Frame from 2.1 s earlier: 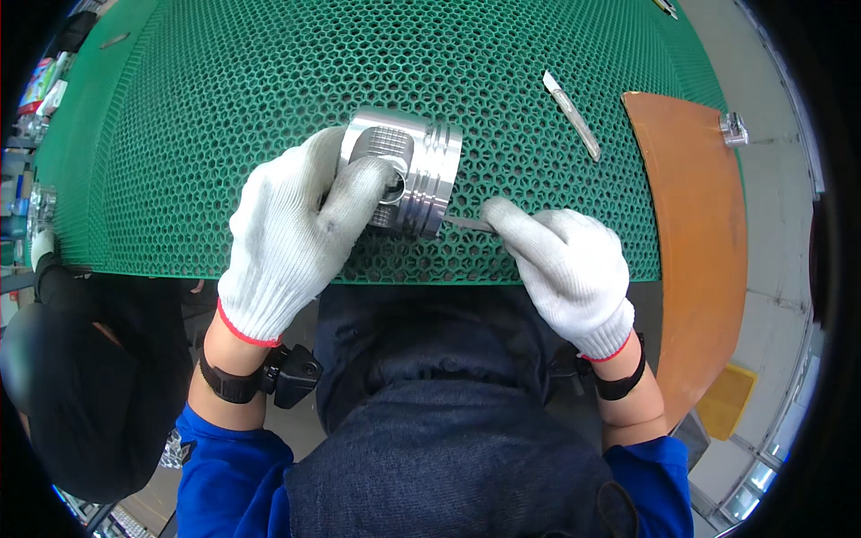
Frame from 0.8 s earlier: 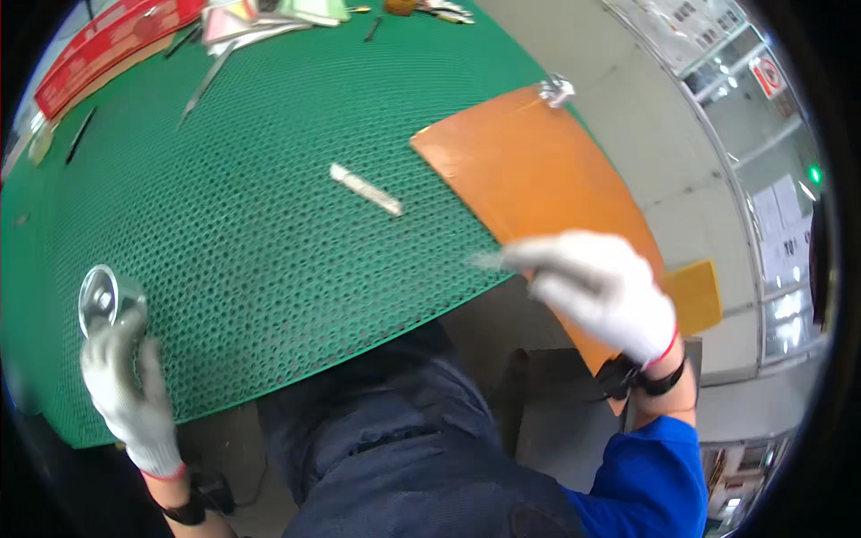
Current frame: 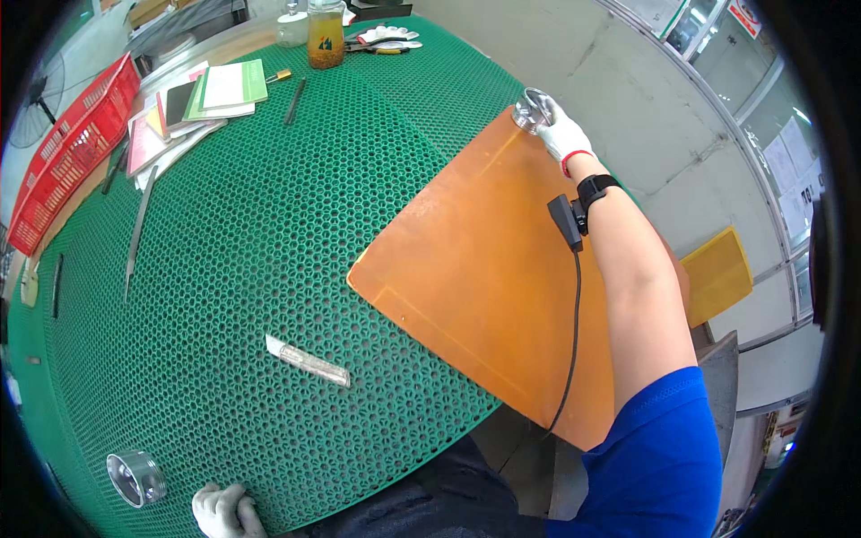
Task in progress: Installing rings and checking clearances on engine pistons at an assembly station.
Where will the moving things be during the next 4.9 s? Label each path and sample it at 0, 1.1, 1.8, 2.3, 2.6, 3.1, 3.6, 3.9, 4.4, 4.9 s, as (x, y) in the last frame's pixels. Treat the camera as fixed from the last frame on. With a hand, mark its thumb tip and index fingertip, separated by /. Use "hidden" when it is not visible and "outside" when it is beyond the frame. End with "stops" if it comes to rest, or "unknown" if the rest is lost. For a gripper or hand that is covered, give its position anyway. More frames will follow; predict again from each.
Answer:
silver aluminum piston: (530, 112) (259, 463) (285, 515) (276, 509) (252, 495) (247, 479) (217, 493) (209, 518) (132, 405) (127, 416)
slim pointed metal scraper: (534, 102) (302, 483) (311, 500) (309, 507) (296, 508) (299, 500) (302, 411) (280, 401) stops
left hand: (248, 498)/(239, 489) (305, 521)/(280, 510) outside/(261, 526) outside/(255, 521) (247, 512)/(230, 494) (220, 483)/(214, 461) (163, 508)/(181, 482) (201, 531)/(185, 509) (133, 418)/(116, 387) (277, 515)/(271, 504)
right hand: (535, 123)/(541, 98) (312, 483)/(292, 466) (332, 508)/(319, 491) (337, 516)/(314, 499) (328, 505)/(293, 501) (345, 492)/(304, 488) (328, 402)/(281, 365) (333, 399)/(281, 377) (535, 446)/(536, 425) (543, 465)/(537, 455)

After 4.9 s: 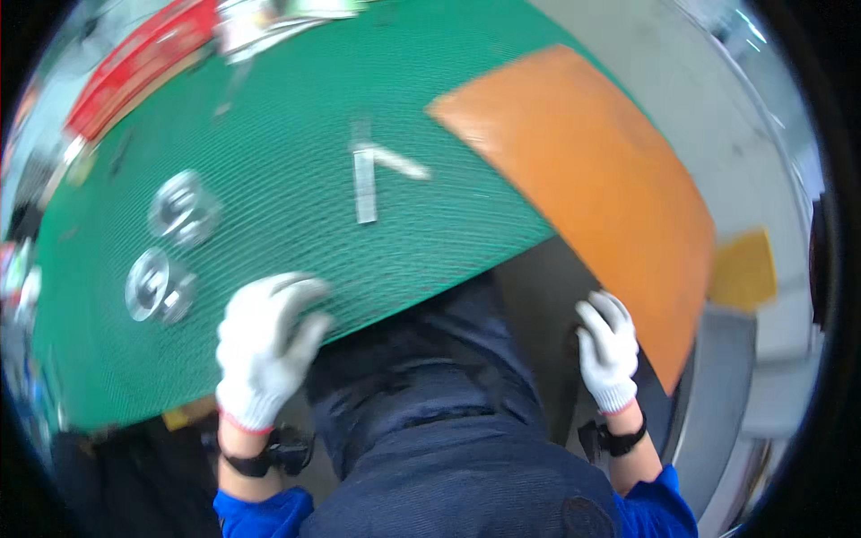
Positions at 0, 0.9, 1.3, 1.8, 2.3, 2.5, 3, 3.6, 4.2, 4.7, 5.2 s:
large orange-brown board: (605, 182) (605, 182) (605, 182) (596, 183) (560, 154) (541, 141) (552, 142) (194, 319) (146, 525) outside (323, 521)
left hand: (312, 321)/(315, 291) (426, 318)/(428, 257) (413, 354)/(406, 318) (430, 314)/(416, 251) (419, 75)/(390, 45) (453, 25)/(412, 5) (481, 19)/(454, 19) unknown
right hand: (584, 331)/(581, 306) (695, 329)/(697, 324) (690, 312)/(680, 305) (682, 326)/(669, 318) (645, 311)/(638, 309) (626, 305)/(620, 303) (631, 300)/(618, 292) unknown

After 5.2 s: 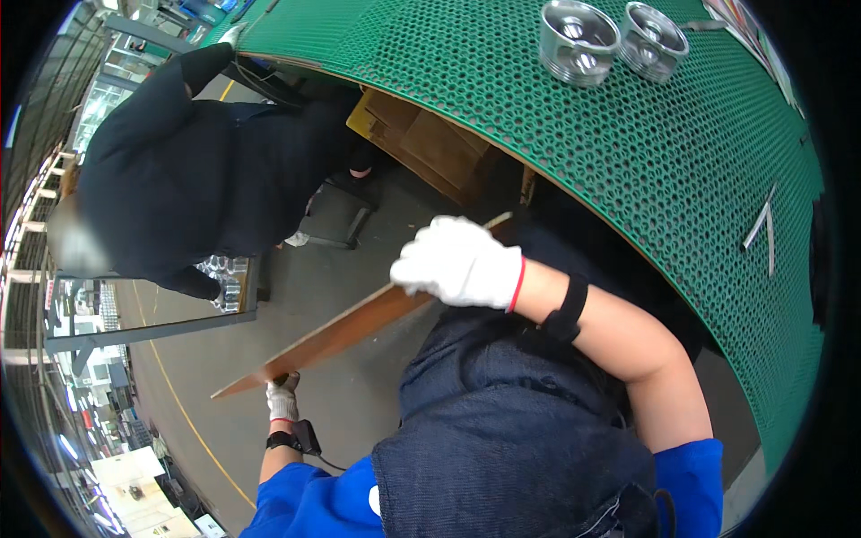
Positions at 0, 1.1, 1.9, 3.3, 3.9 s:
large orange-brown board: (352, 325) (390, 302) (426, 213) (376, 245) (376, 245)
left hand: (292, 373)/(280, 367) (363, 323)/(346, 314) (425, 139)/(423, 124) (612, 167)/(641, 146) (619, 162)/(635, 145)
right hand: (421, 278)/(414, 279) (705, 267)/(704, 241) (717, 278)/(716, 253) (674, 221)/(676, 198) (679, 233)/(685, 215)

